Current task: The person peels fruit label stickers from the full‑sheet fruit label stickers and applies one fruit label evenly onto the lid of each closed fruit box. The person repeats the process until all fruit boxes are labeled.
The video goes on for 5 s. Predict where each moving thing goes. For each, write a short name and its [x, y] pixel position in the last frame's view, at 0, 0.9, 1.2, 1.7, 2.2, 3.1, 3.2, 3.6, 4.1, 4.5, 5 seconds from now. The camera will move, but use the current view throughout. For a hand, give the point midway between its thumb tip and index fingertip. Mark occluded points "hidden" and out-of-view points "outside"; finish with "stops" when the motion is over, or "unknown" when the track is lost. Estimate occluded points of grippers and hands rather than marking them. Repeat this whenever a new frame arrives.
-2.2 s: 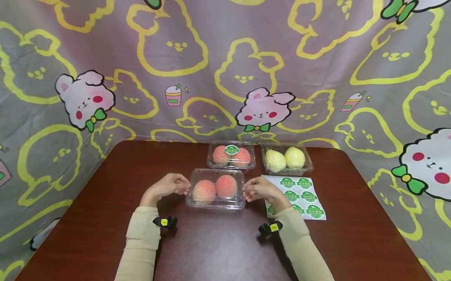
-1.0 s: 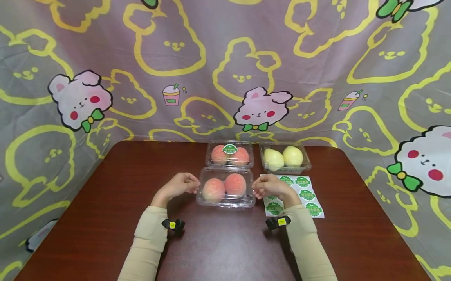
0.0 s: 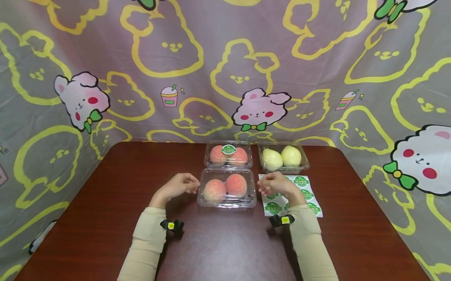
white sheet of green fruit labels: [285, 199] [285, 199] [285, 199] [285, 199] [288, 196] [288, 198] [288, 195] [287, 174] [283, 173] [283, 169] [271, 164]
green fruit label sticker: [284, 181] [284, 181] [284, 181] [284, 181] [284, 181] [284, 180] [283, 177] [288, 158] [282, 154] [285, 149] [271, 144]
left hand: [197, 185] [196, 183] [196, 183] [195, 183] [195, 182] [192, 176] [191, 174] [190, 169] [192, 167] [192, 166] [193, 163]
right hand: [259, 185] [295, 181] [305, 184] [309, 189] [304, 192] [303, 185] [302, 180] [305, 166] [302, 160] [304, 158] [290, 154]

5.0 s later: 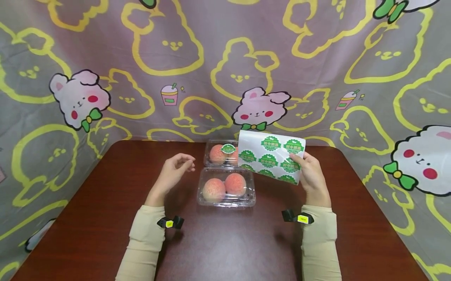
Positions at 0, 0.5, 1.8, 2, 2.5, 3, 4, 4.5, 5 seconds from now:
white sheet of green fruit labels: [271, 157] [249, 158] [237, 164] [238, 164] [235, 165] [232, 165] [232, 166] stops
green fruit label sticker: [271, 143] [249, 144] [238, 152] [239, 152] [235, 154] [232, 154] [229, 155] stops
left hand: [192, 161] [198, 157] [206, 157] [203, 154] [208, 157] [210, 157] [213, 155] stops
right hand: [290, 153] [268, 153] [256, 157] [257, 157] [254, 157] [251, 159] [247, 159] stops

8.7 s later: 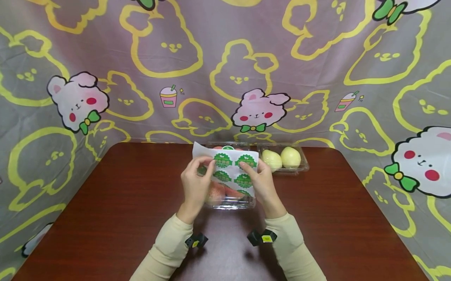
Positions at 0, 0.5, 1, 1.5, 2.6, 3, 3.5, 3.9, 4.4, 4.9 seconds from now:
white sheet of green fruit labels: [227, 169] [228, 170] [229, 171] [230, 171] [233, 170] [234, 171] [236, 170] [232, 169] [236, 167] [243, 166]
green fruit label sticker: [223, 160] [225, 161] [227, 161] [230, 161] [233, 163] [235, 166] [236, 166] [233, 163] [231, 160] [226, 159]
left hand: [212, 160] [215, 161] [218, 164] [221, 165] [226, 170] [227, 171] [227, 171] [224, 169] [221, 167] [217, 165]
right hand: [240, 161] [242, 161] [243, 160] [247, 160] [250, 159] [252, 158] [253, 157] [250, 158] [254, 156] [263, 157]

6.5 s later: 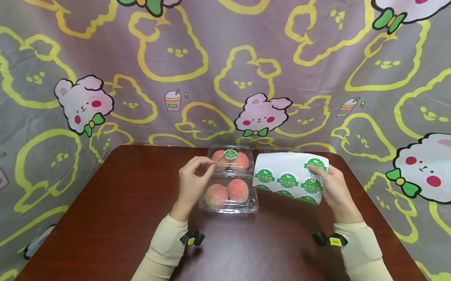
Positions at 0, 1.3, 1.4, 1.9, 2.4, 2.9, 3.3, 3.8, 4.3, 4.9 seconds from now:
white sheet of green fruit labels: [290, 176] [299, 195] [299, 195] [293, 200] stops
green fruit label sticker: [221, 158] [221, 159] [221, 159] [221, 160] [221, 163] [220, 165] [220, 166] [220, 165] [221, 167] [223, 169]
right hand: [309, 165] [312, 186] [311, 187] [307, 190] [309, 189] [312, 188] [312, 185] [298, 184] [283, 183] [270, 181]

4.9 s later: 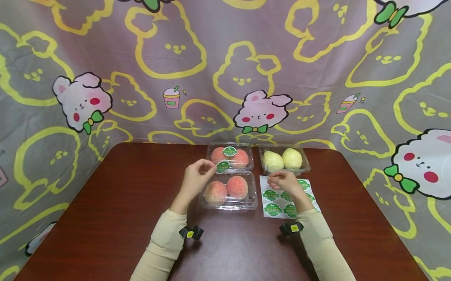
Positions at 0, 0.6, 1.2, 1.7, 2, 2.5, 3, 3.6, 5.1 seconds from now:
green fruit label sticker: [222, 166] [224, 168] [227, 173] [231, 179] [231, 181] stops
left hand: [215, 168] [216, 169] [219, 173] [223, 178] stops
right hand: [269, 178] [260, 179] [255, 183] stops

